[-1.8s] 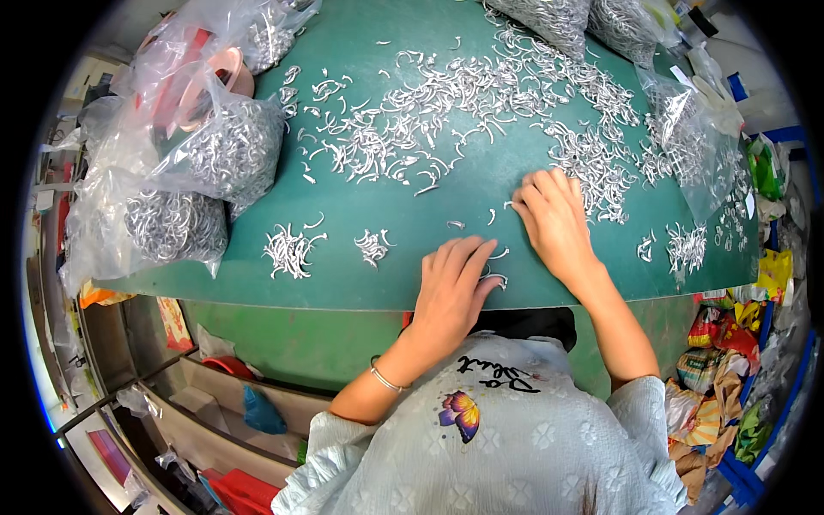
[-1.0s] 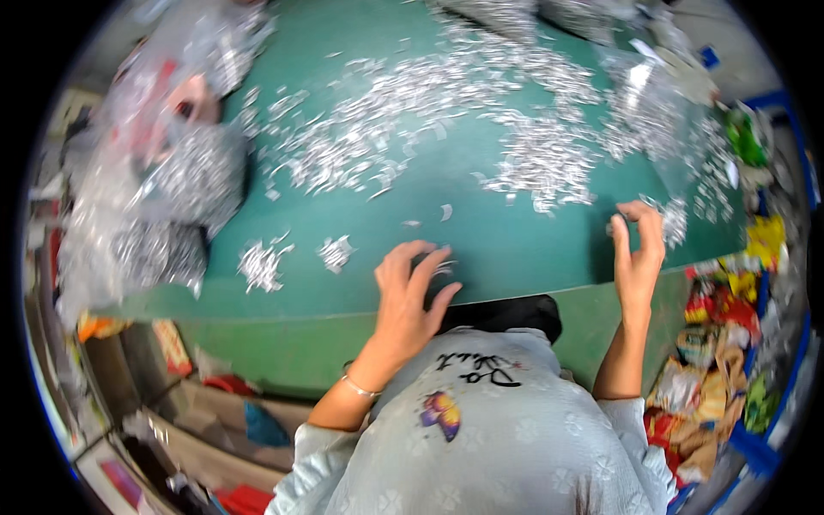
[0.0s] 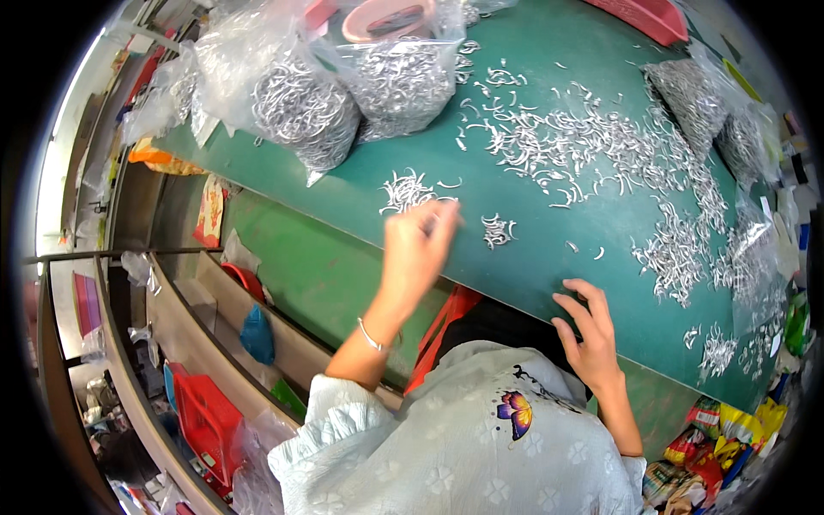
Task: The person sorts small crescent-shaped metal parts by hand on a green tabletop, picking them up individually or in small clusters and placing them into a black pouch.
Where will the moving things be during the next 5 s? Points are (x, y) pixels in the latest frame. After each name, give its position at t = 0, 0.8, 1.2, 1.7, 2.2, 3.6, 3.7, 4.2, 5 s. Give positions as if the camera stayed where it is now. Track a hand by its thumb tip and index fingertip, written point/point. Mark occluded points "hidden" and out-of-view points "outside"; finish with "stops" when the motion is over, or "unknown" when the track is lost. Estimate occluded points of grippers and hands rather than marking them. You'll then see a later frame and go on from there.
left hand: (462, 212)/(457, 225) (544, 184)/(559, 173) (584, 175)/(600, 163) (581, 265)/(605, 239) (573, 259)/(592, 229) (570, 189)/(579, 179) (573, 187)/(583, 173) (559, 259)/(573, 242) (572, 303)/(588, 284)
right hand: (558, 323)/(560, 300) (605, 199)/(608, 179) (676, 239)/(672, 225) (616, 233)/(631, 207) (687, 213)/(681, 201) (623, 202)/(631, 185) (604, 198)/(609, 180) (664, 230)/(667, 219) (637, 242)/(637, 236)

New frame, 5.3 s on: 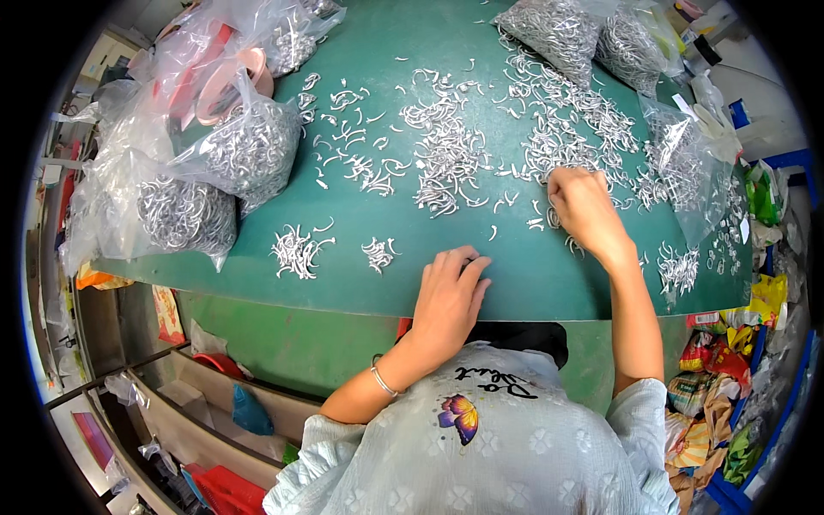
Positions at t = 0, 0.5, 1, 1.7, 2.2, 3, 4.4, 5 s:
left hand: (482, 284)/(487, 260) (482, 278)/(487, 252) (513, 275)/(526, 258) (482, 286)/(502, 275) (482, 285)/(502, 274) (502, 288)/(516, 273) (509, 298)/(525, 279) (495, 290)/(502, 268)
right hand: (557, 198)/(555, 193) (567, 209)/(573, 209) (549, 189)/(578, 155) (589, 196)/(592, 181) (575, 204)/(579, 201) (524, 218)/(526, 203) (560, 250)/(567, 241) (565, 243)/(574, 232)

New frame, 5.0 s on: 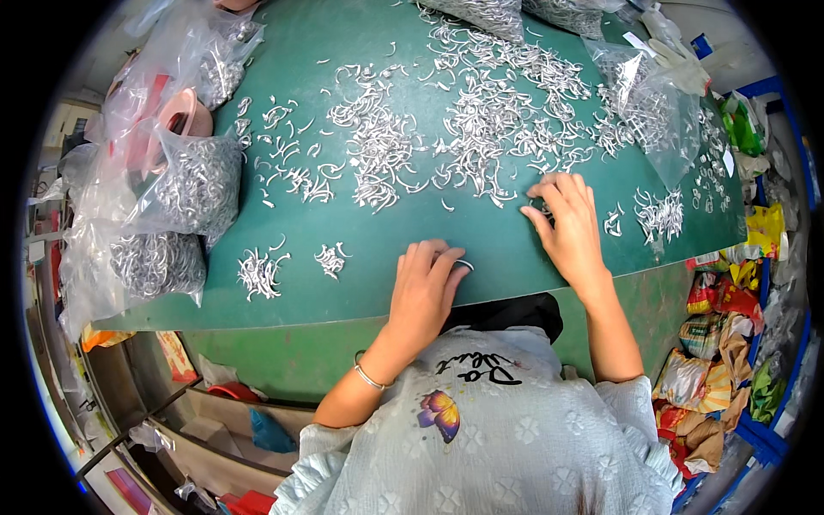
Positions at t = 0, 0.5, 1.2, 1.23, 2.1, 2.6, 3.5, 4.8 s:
handful of curved metal parts: (659, 214) (659, 214) (659, 214) (659, 214) (659, 214) (659, 214) (634, 203) (644, 207)
small bunch of curved metal parts: (461, 264) (460, 260) (455, 262) (454, 263) (417, 254) (258, 272) hidden hidden
left hand: (460, 272)/(462, 249) (469, 279)/(472, 247) (441, 277)/(441, 254) (440, 275)/(440, 255) (416, 258)/(414, 248) (268, 273)/(262, 272) (592, 297)/(600, 297) (554, 266)/(577, 268)
right hand: (527, 210)/(534, 196) (506, 223)/(512, 215) (466, 268)/(470, 255) (468, 269)/(472, 257) (657, 222)/(664, 211) (615, 214)/(611, 208) (663, 197)/(664, 178) (564, 315)/(561, 303)

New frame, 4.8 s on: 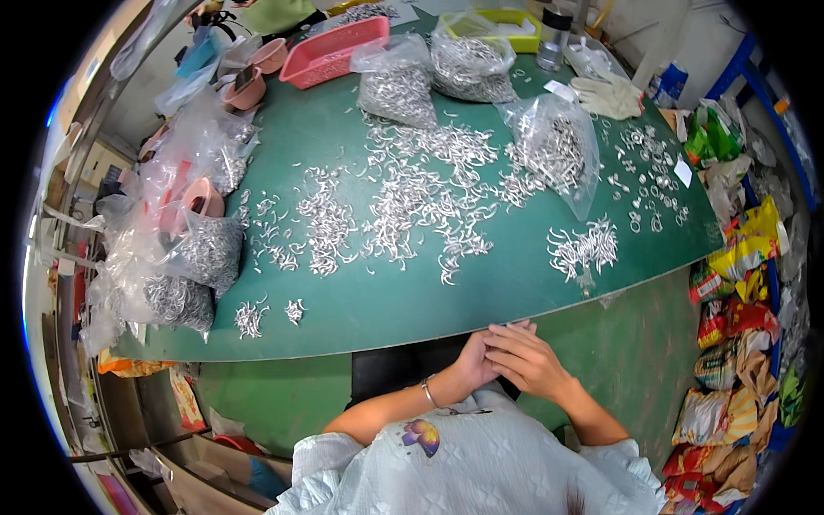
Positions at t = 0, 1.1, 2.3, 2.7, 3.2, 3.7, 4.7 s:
handful of curved metal parts: (583, 248) (580, 253) (532, 279) (522, 316) (519, 343) (525, 339) (501, 83)
left hand: (498, 321)/(521, 320) (486, 257)/(503, 279) (533, 296)/(575, 309) (514, 298)/(548, 291) (517, 316)/(546, 316) (525, 308)/(553, 318) (480, 59)/(501, 55)
right hand: (500, 362)/(493, 350) (615, 258)/(622, 232) (521, 308)/(513, 269) (516, 335)/(509, 306) (501, 361)/(505, 355) (500, 351)/(504, 343) (514, 47)/(508, 42)

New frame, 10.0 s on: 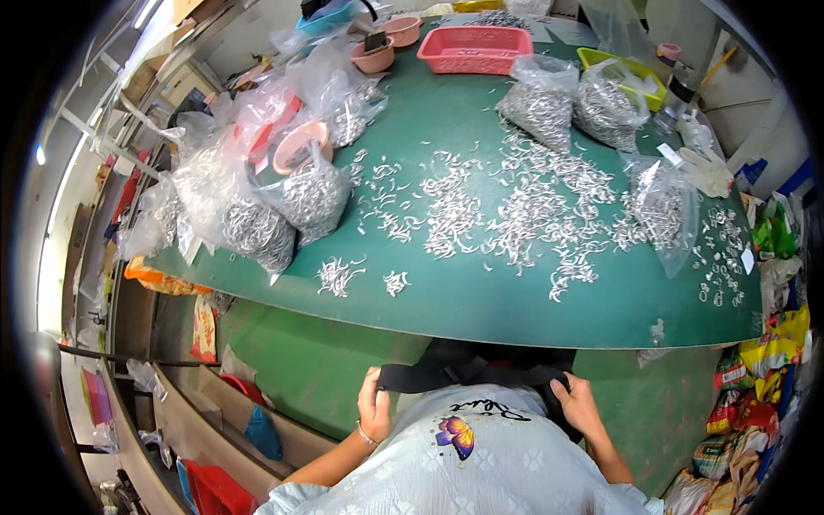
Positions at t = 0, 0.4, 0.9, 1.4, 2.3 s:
black pouch: (474, 375) (601, 363) (689, 319) (563, 223) (521, 201)
left hand: (385, 390)/(387, 368) (551, 333)/(573, 304) (651, 257)/(639, 224) (509, 211)/(488, 183) (468, 204)/(465, 205)
right hand: (551, 383)/(552, 377) (628, 370)/(616, 363) (659, 241)/(647, 233) (602, 297)/(623, 251) (593, 230)/(600, 211)

